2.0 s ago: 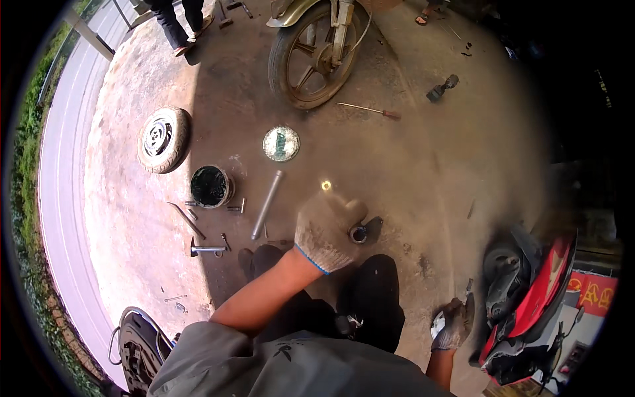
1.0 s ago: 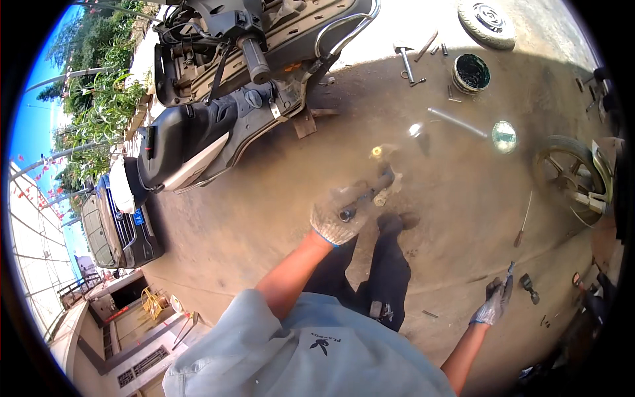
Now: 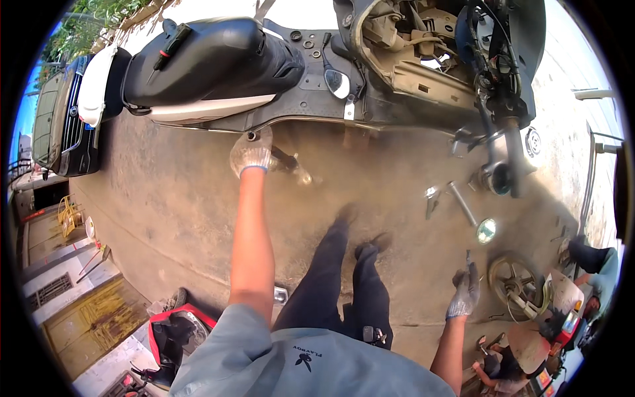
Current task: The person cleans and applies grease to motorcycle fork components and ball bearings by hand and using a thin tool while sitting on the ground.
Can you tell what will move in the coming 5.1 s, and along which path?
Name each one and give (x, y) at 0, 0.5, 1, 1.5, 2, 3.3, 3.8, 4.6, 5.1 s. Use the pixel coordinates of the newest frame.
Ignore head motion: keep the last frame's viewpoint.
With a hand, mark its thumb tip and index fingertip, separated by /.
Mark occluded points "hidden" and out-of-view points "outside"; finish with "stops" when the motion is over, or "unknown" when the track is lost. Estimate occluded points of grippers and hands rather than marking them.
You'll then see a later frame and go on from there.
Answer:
scooter front fork: (285, 160) (306, 130) (292, 143) (277, 190) (297, 150) stops
thin flat grease tool: (469, 259) (467, 247) (452, 238) (478, 222) (458, 229) (490, 249) (503, 256) (506, 240) (504, 241)
left hand: (268, 127)/(260, 140) (313, 71)/(301, 75) (289, 98)/(280, 104) (254, 176)/(252, 183) (297, 88)/(289, 89) (291, 25)/(287, 29) outside outside outside
right hand: (467, 274)/(473, 264) (466, 263)/(471, 252) (452, 254)/(457, 245) (479, 235)/(483, 223) (458, 245)/(463, 235) (491, 262)/(490, 261) (504, 268)/(504, 264) (508, 253)/(506, 248) (505, 256)/(505, 249)

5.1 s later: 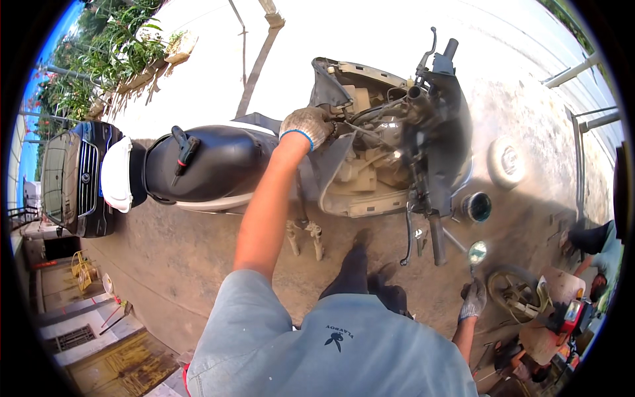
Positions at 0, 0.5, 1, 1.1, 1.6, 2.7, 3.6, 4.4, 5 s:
ball bearing ring: hidden hidden (305, 243) (333, 267) (452, 245) (452, 212) hidden (486, 209) (487, 206)
thin flat grease tool: (472, 272) (470, 275) (480, 268) (482, 265) (479, 217) hidden (490, 210) stops
left hand: (334, 126)/(327, 122) (319, 125)/(316, 124) (312, 236)/(310, 234) (337, 265)/(336, 263) (452, 243)/(450, 241) (453, 211)/(452, 209) (466, 208)/(464, 206) (488, 207)/(487, 207) (487, 206)/(486, 205)
right hand: (474, 284)/(474, 278) (472, 287)/(473, 281) (480, 277)/(479, 272) (482, 272)/(479, 268) (481, 221)/(480, 219) (469, 198)/(467, 200) (489, 213)/(490, 209) (491, 221)/(493, 216) (494, 220)/(495, 216)

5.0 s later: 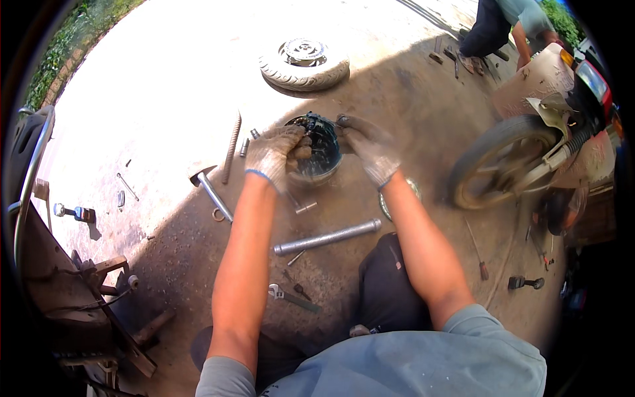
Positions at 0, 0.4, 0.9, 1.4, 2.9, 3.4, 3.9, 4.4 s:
thin flat grease tool: (328, 121) (324, 123) (316, 129) (330, 120) (320, 123) (330, 122) (330, 111) hidden
left hand: (297, 129)/(298, 129) (294, 127)/(297, 126) (287, 121)/(292, 121) (293, 126)/(299, 126) (292, 125)/(295, 127) (298, 142)/(306, 136) (296, 135)/(296, 133) (293, 128)/(289, 126)

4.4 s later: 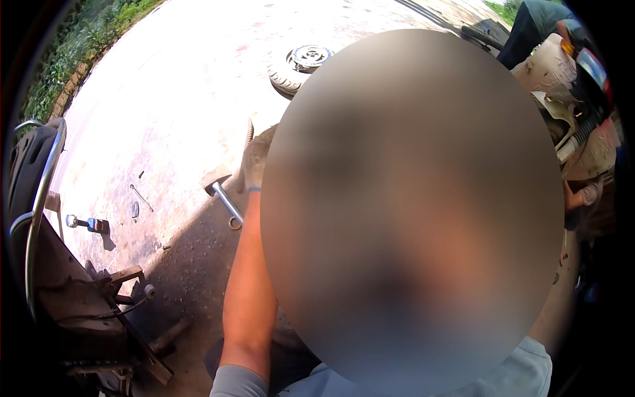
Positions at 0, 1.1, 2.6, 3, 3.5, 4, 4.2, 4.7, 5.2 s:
ball bearing ring: hidden (288, 123) (277, 128) (265, 124) (284, 124) (291, 126) (297, 128) (298, 132) (307, 137)
thin flat grease tool: hidden (313, 132) (299, 134) (289, 135) (293, 139) (321, 125) (323, 128) (317, 132) (309, 121)
left hand: (308, 135)/(304, 133) (277, 133)/(283, 124) (262, 125)/(266, 111) (255, 123)/(250, 108) (252, 126)/(283, 106) (267, 136)/(286, 115) (275, 136)/(291, 117) (280, 130)/(302, 118) (304, 150)/(308, 136)
right hand: (362, 145)/(355, 128) (340, 146)/(334, 133) (329, 151)/(321, 138) (319, 160)/(314, 142) (326, 156)/(319, 141) (347, 141)/(343, 127) (349, 144)/(345, 127) (344, 151)/(339, 134) (341, 143)/(333, 126)

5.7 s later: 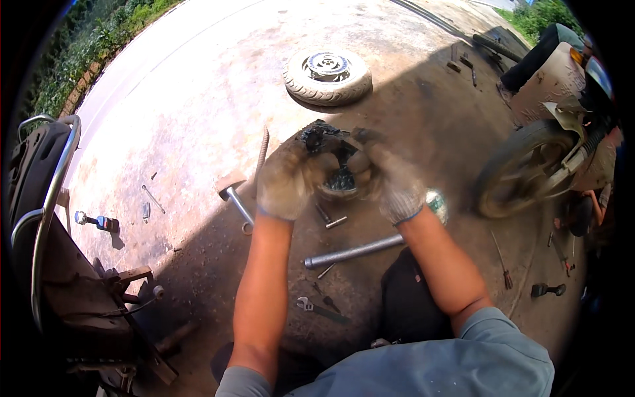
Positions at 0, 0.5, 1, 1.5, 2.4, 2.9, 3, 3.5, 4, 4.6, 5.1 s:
ball bearing ring: (315, 137) (326, 148) (315, 135) (317, 144) (308, 144) (254, 133) (246, 138) (260, 141) (305, 157) (320, 143) (318, 137)
thin flat grease tool: (339, 135) (332, 131) (334, 135) (328, 121) (341, 124) (334, 142) (333, 144) (330, 153) (329, 132) (344, 120) (350, 130)
left hand: (296, 141)/(318, 129) (321, 163)/(321, 145) (298, 140)/(318, 131) (320, 148)/(322, 140) (305, 150)/(313, 143) (233, 136)/(255, 125) (224, 142)/(247, 130) (243, 143)/(260, 134) (292, 156)/(302, 154) (312, 141)/(324, 137) (300, 134)/(318, 128)
right hand: (371, 146)/(357, 135) (360, 146)/(353, 135) (356, 156)/(351, 135) (355, 149)/(349, 128) (368, 139)/(362, 129) (341, 166)/(341, 165) (333, 169)/(333, 170) (336, 149)/(331, 152) (355, 145)/(349, 134) (369, 142)/(363, 125) (375, 141)/(367, 128)

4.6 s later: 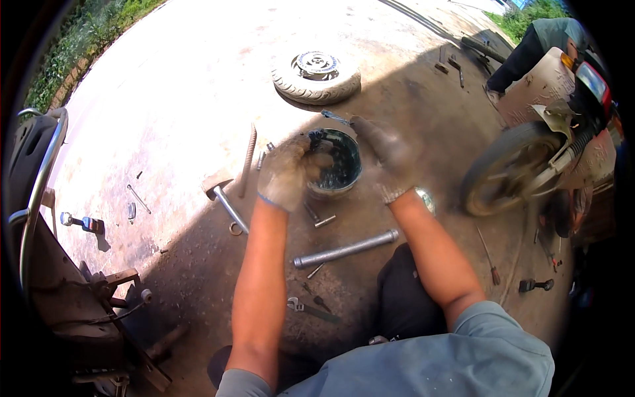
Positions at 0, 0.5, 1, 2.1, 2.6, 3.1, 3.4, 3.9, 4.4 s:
ball bearing ring: (312, 141) (311, 135) hidden hidden (205, 194) (178, 193) (192, 189) (202, 183) (178, 198)
thin flat grease tool: (337, 118) (343, 128) hidden (347, 158) hidden hidden hidden hidden hidden
round bucket lid: (424, 203) (424, 203) (424, 203) (424, 203) (424, 203) (424, 203) (415, 202) (378, 127) (329, 156)
left hand: (304, 139)/(315, 135) (293, 131)/(310, 126) (285, 127)/(311, 121) (274, 137)/(273, 121) (179, 201)/(201, 176) (159, 200)/(181, 177) (174, 195)/(195, 175) (181, 185)/(200, 167) (160, 203)/(181, 182)
right hand: (362, 140)/(357, 124) (368, 140)/(360, 127) (364, 145)/(359, 130) (359, 151)/(353, 151) (329, 160)/(329, 160) (409, 181)/(412, 179) (392, 217)/(400, 214) (412, 135)/(407, 137) (369, 166)/(365, 169)

